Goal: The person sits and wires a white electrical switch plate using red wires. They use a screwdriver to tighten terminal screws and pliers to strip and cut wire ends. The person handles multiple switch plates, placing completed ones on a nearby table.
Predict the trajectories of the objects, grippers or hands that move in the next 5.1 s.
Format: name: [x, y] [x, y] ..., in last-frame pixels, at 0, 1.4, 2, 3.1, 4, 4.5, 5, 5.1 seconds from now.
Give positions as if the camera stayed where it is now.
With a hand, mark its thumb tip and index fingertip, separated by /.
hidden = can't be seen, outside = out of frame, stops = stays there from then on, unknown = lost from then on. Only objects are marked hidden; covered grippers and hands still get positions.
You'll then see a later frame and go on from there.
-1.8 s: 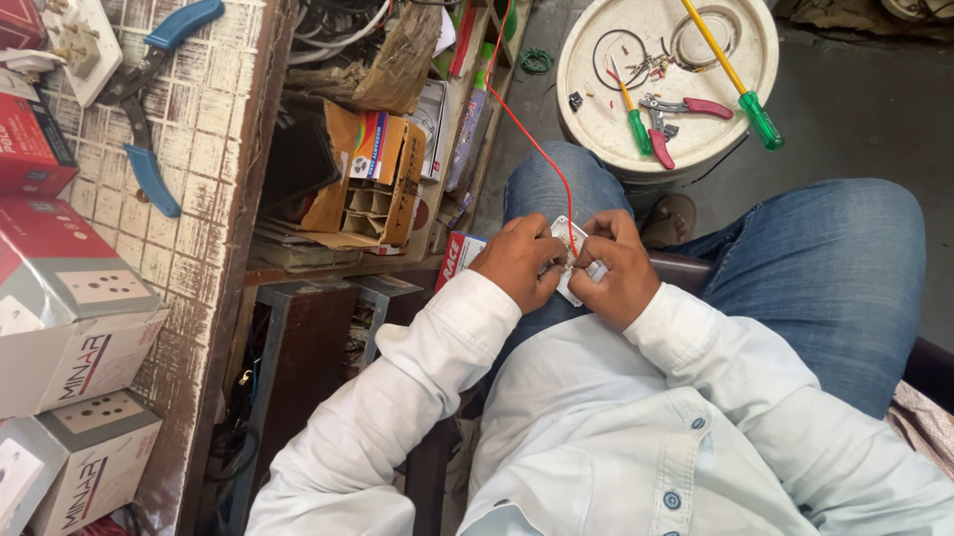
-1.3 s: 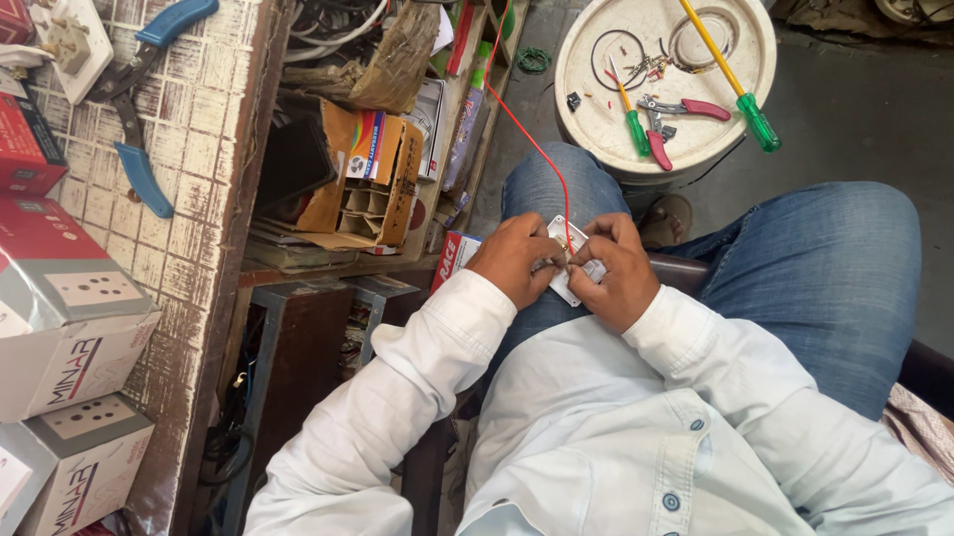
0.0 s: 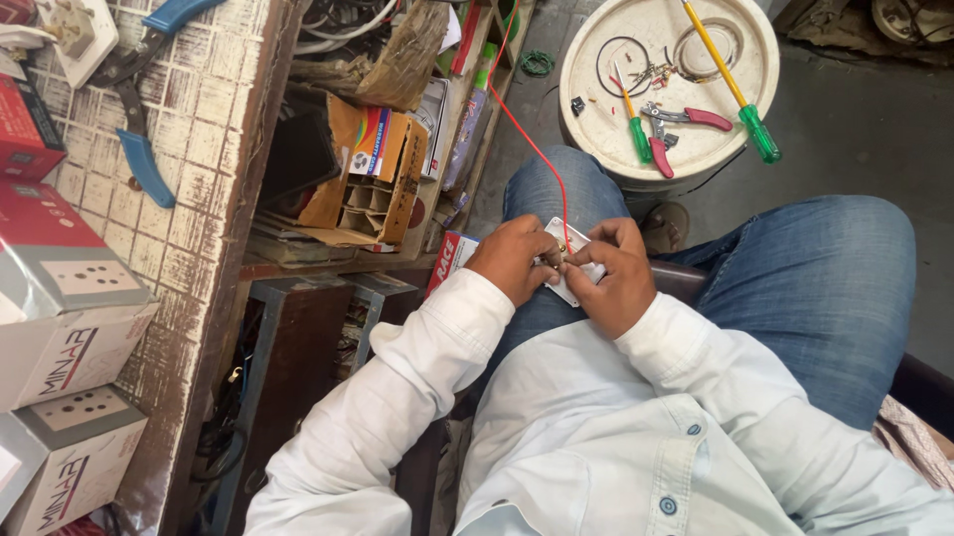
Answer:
white switch plate: [566, 262] [562, 266] [562, 270] [566, 271] [564, 270] [562, 275] [538, 268] [538, 268]
long red wire: [529, 140] [619, 132] [612, 146] [618, 142] [611, 139] [613, 138] [515, 138] [523, 133]
small yellow screwdriver with green handle: [632, 116] [697, 104] [624, 261] [621, 283] [624, 292] [629, 279] [610, 216] [595, 213]
left hand: [553, 279]/[550, 263] [563, 273]/[559, 248] [562, 277]/[562, 261] [567, 281]/[569, 267] [567, 282]/[566, 264] [563, 282]/[557, 265] [510, 231]/[533, 177] [516, 202]/[555, 154]
right hand: [569, 270]/[576, 262] [727, 122]/[709, 107] [661, 286]/[649, 263] [638, 305]/[660, 285] [632, 312]/[659, 299] [657, 284]/[655, 279] [578, 245]/[606, 245] [559, 229]/[589, 230]

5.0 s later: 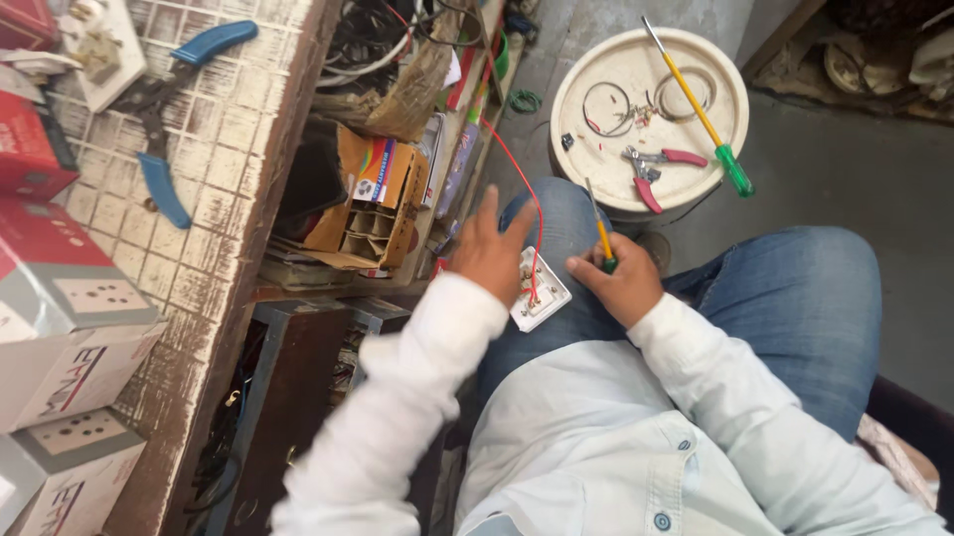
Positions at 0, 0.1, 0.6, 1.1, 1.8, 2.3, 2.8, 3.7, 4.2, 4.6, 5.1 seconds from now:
white switch plate: [537, 290] [537, 290] [577, 261] [575, 269] [572, 268] [568, 268] [558, 266] [569, 272] stops
long red wire: [517, 167] [526, 162] [441, 222] [474, 219] [451, 218] [449, 218] [445, 214] [440, 219] [443, 222] [464, 221] [519, 220]
small yellow screwdriver with green handle: [605, 243] [591, 239] [639, 236] [633, 239] [656, 241] [647, 227] [611, 171] stops
red-handled wire stripper pliers: [650, 168] [650, 168] [650, 168] [650, 168] [650, 168] [650, 168] [655, 164] [644, 173] [640, 316] [585, 329] [588, 340]
left hand: [509, 254]/[534, 204] [516, 227]/[555, 183] [538, 279]/[537, 269] [555, 278]/[560, 266] [540, 268]/[537, 260] [534, 261]/[527, 258] [531, 267]/[525, 263] [530, 259]/[525, 257] [541, 271]/[534, 267] [545, 274]/[537, 274] [555, 286]/[577, 276]
right hand: [572, 270]/[599, 271] [555, 254]/[584, 256] [628, 244]/[620, 246] [613, 251]/[612, 263] [634, 237]/[625, 258] [637, 225]/[628, 241] [633, 177]/[642, 160] [640, 215]/[653, 157] [638, 342]/[641, 278] [597, 373]/[570, 310] [606, 389]/[574, 351]

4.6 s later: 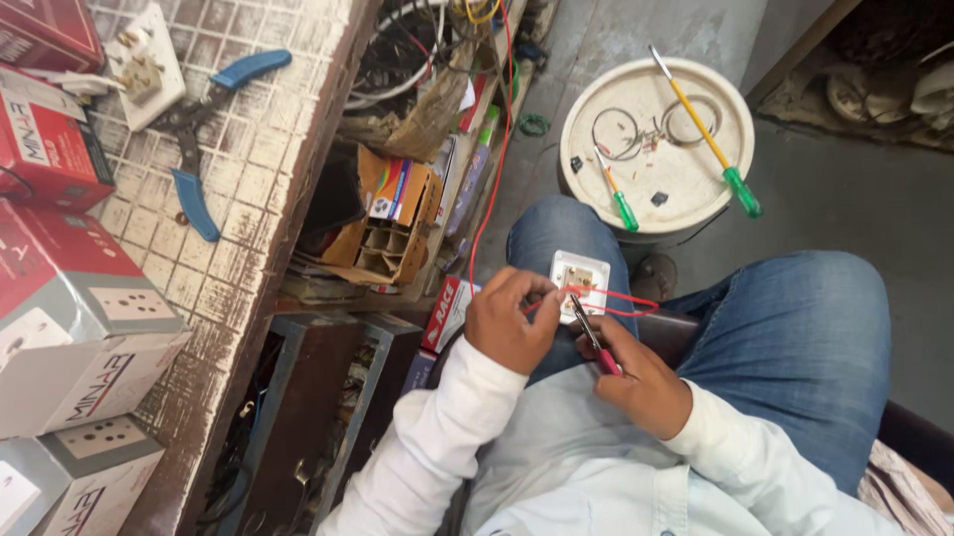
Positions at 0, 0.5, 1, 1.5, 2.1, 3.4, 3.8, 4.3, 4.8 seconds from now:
white switch plate: [578, 287] [578, 287] [578, 287] [578, 287] [578, 287] [582, 361] [580, 329] [603, 323] [602, 331]
long red wire: [477, 238] [530, 236] [540, 228] [532, 228] [511, 228] [547, 227] [522, 227] [413, 227] [411, 228]
red-handled wire stripper pliers: [596, 342] [601, 354] [640, 373] [634, 327] [616, 327] [665, 196] stops
left hand: [557, 289]/[549, 288] [567, 301]/[588, 290] [587, 312]/[601, 319] [584, 316]/[592, 306] [613, 320]/[560, 329] [569, 324]/[566, 296] [542, 325]/[543, 303] [511, 332]/[523, 309] [523, 328]/[528, 317]
right hand: [609, 386]/[580, 324] [619, 402]/[586, 364] [660, 426]/[607, 371] [649, 369]/[628, 291] [629, 363]/[611, 306] [565, 329]/[589, 320] [557, 339]/[564, 333] [548, 333]/[559, 323] [549, 339]/[566, 331]

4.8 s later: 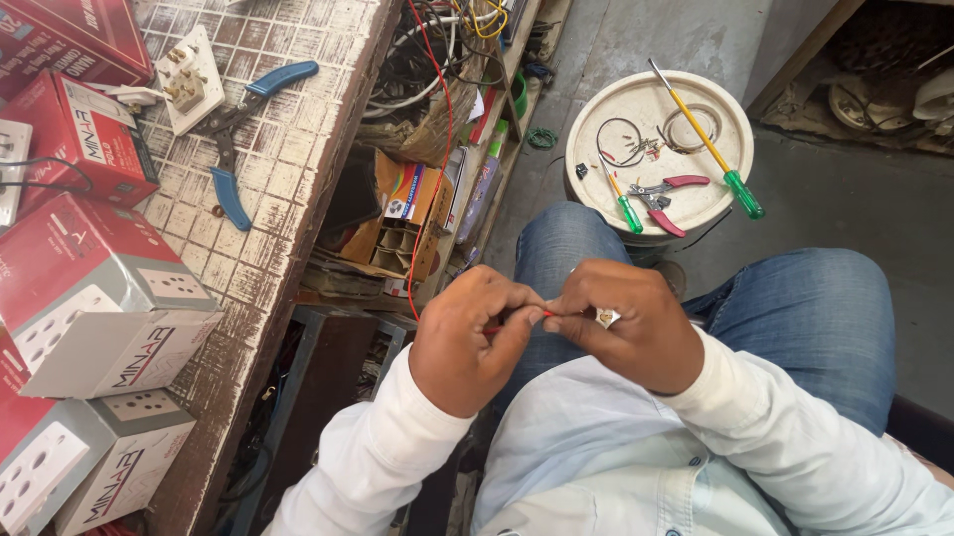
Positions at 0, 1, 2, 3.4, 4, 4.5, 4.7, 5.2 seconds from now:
white switch plate: [604, 316] [576, 305] [560, 288] [562, 287] [564, 289] stops
long red wire: [423, 223] [413, 241] [411, 255] stops
left hand: [529, 315]/[533, 303] [560, 325]/[572, 279] [564, 324]/[558, 288] [554, 314]/[557, 302] [555, 315]/[552, 301] [561, 318]/[553, 295] [558, 316]/[557, 304] [560, 318]/[557, 307]
right hand: [555, 327]/[570, 318] [622, 312]/[619, 299] [593, 293]/[581, 294] [578, 303]/[576, 298] [580, 301]/[570, 302] [586, 310]/[579, 304] [583, 311]/[577, 302] [588, 311]/[574, 310]

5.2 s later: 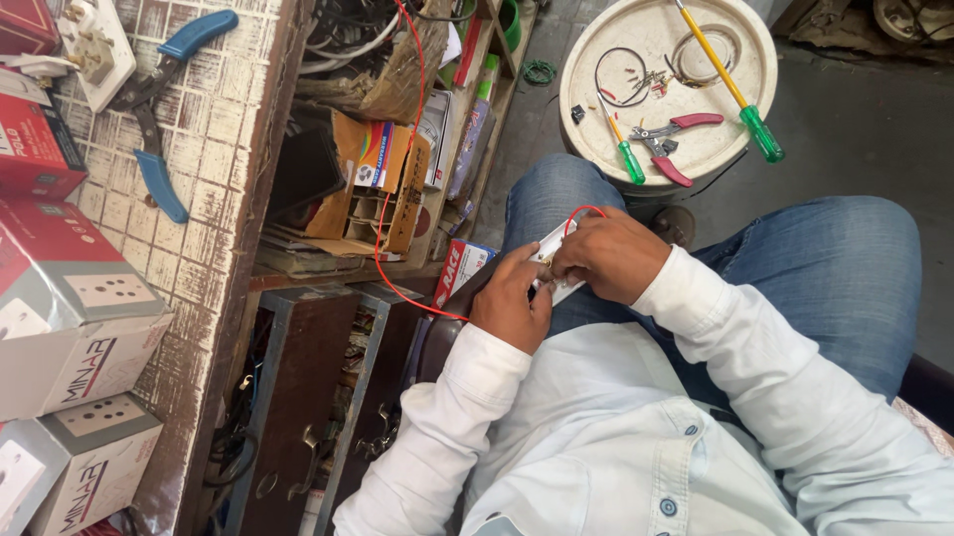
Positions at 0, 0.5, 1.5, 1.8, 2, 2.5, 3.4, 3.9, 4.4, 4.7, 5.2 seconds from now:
long red wire: [380, 223] [380, 225] [389, 220] [390, 220] [391, 218] [397, 205] [398, 232] [402, 236] [398, 235] stops
small yellow screwdriver with green handle: [620, 141] [620, 141] [620, 141] [620, 141] [620, 141] [620, 141] [685, 238] [646, 315] [649, 322] stops
left hand: [548, 287]/[545, 275] [551, 287]/[545, 278] [547, 292]/[552, 269] [553, 286]/[543, 277] [544, 287]/[547, 269] [554, 290]/[544, 265] [567, 289]/[563, 272] [571, 289]/[570, 272] [573, 291]/[572, 276] stops
right hand: [578, 278]/[564, 278] [576, 273]/[564, 276] [567, 280]/[562, 269] [566, 280]/[561, 269] [565, 282]/[558, 270] [582, 279]/[573, 264] [704, 248]/[699, 232] [660, 337]/[658, 312] [657, 340]/[661, 313] [659, 340]/[663, 317] [649, 347]/[661, 323]

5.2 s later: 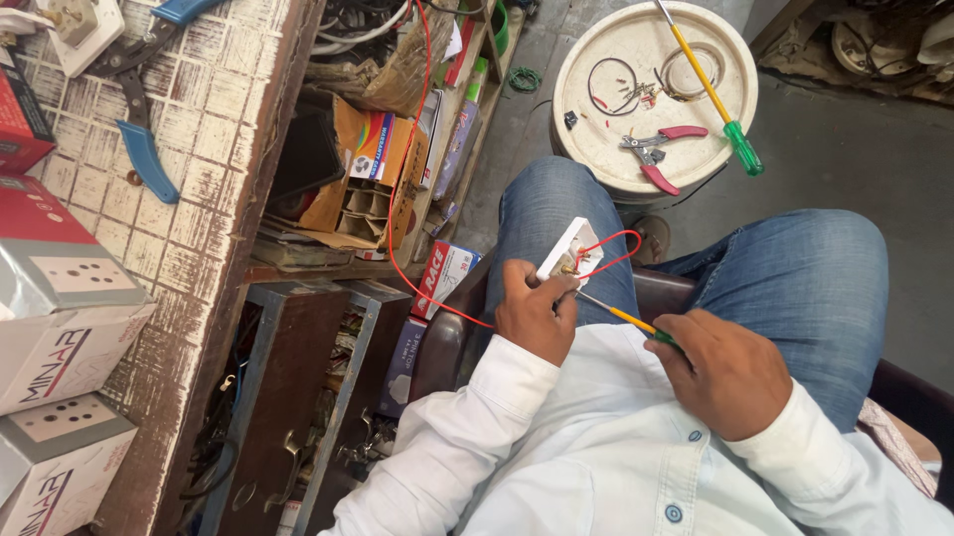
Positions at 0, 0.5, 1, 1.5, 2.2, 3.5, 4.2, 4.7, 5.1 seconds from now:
white switch plate: [569, 258] [566, 257] [567, 254] [568, 255] [570, 257] [566, 257] [590, 279] [590, 288] [589, 291]
long red wire: [391, 226] [387, 223] [388, 221] [388, 221] [388, 222] [389, 221] [390, 229] [392, 223] [383, 207]
small yellow screwdriver with green handle: [647, 329] [641, 330] [638, 341] [636, 343] [641, 346] [627, 331] [614, 232] [603, 187] [638, 206]
left hand: [572, 295]/[574, 281] [569, 296]/[573, 283] [567, 297]/[573, 280] [568, 299]/[575, 282] [569, 298]/[576, 282] [567, 295]/[571, 280] [590, 315]/[563, 236] [577, 316]/[571, 255] [566, 305]/[555, 264]
right hand: [649, 349]/[660, 325] [638, 338]/[650, 328] [634, 344]/[632, 333] [631, 334]/[621, 330] [640, 362]/[617, 319] [627, 344]/[620, 322] [600, 262]/[603, 246] [602, 230]/[600, 214] [623, 236]/[617, 236]

